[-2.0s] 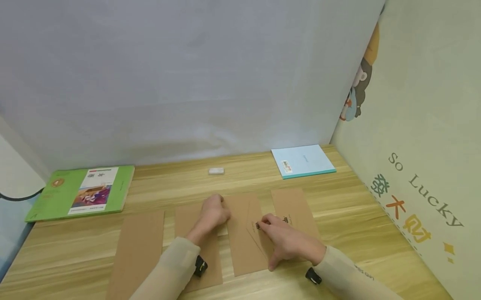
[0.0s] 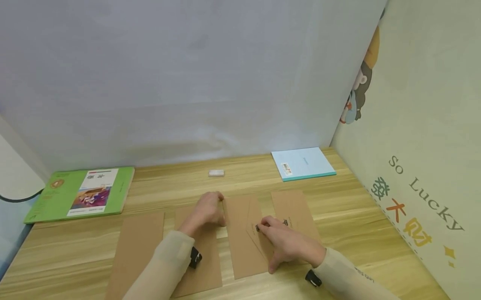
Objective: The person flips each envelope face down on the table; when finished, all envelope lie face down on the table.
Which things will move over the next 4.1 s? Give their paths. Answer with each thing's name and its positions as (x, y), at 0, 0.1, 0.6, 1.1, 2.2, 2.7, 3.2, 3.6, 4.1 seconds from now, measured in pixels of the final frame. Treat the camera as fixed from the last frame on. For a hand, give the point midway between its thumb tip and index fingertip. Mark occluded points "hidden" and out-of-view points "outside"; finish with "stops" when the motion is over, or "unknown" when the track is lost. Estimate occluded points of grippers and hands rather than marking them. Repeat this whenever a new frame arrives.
left hand: (221, 208) (221, 208) (222, 202) (223, 205) (229, 206) (234, 207) (242, 212) stops
right hand: (258, 240) (258, 240) (257, 239) (257, 238) (252, 235) (248, 232) (248, 229) (251, 228) (250, 221)

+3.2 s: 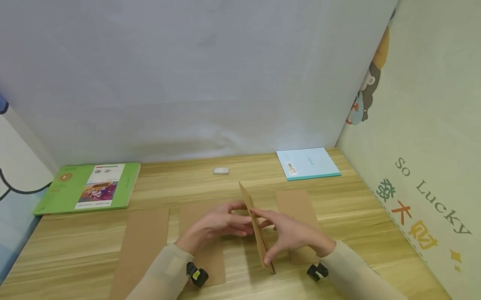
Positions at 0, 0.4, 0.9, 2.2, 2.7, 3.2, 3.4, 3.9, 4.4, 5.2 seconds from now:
brown kraft envelope: (256, 227) (257, 227) (258, 229) (261, 229) (257, 233) (256, 236) stops
left hand: (247, 210) (250, 211) (249, 211) (236, 213) (232, 214) (231, 215) (232, 215) (232, 215) (254, 217) (278, 224)
right hand: (253, 227) (256, 226) (255, 219) (270, 214) (268, 220) (267, 223) (267, 225) (267, 222) (283, 219) (306, 227)

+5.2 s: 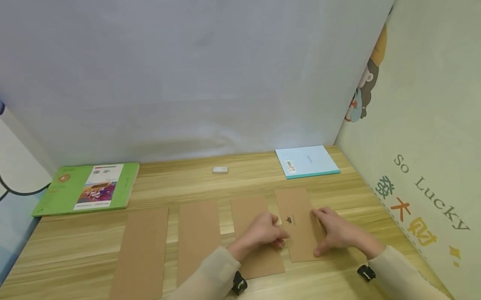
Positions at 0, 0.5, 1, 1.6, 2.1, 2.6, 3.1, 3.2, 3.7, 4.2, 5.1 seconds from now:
left hand: (277, 222) (285, 225) (281, 214) (279, 214) (276, 208) (278, 205) (276, 203) (277, 203) (275, 197) (276, 193) (278, 189)

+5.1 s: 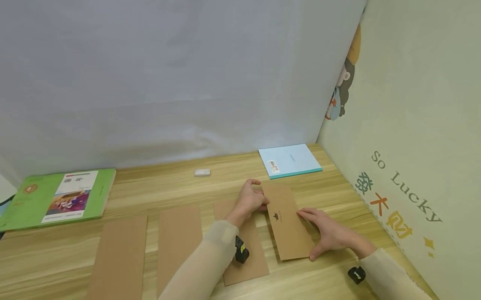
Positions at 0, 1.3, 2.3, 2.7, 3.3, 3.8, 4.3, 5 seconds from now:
brown kraft envelope: (288, 221) (298, 220) (305, 221) (305, 219) (301, 222) (299, 224) stops
left hand: (261, 189) (281, 197) (291, 206) (289, 204) (282, 215) (278, 219) stops
right hand: (297, 229) (290, 215) (301, 211) (304, 209) (309, 209) (305, 215) stops

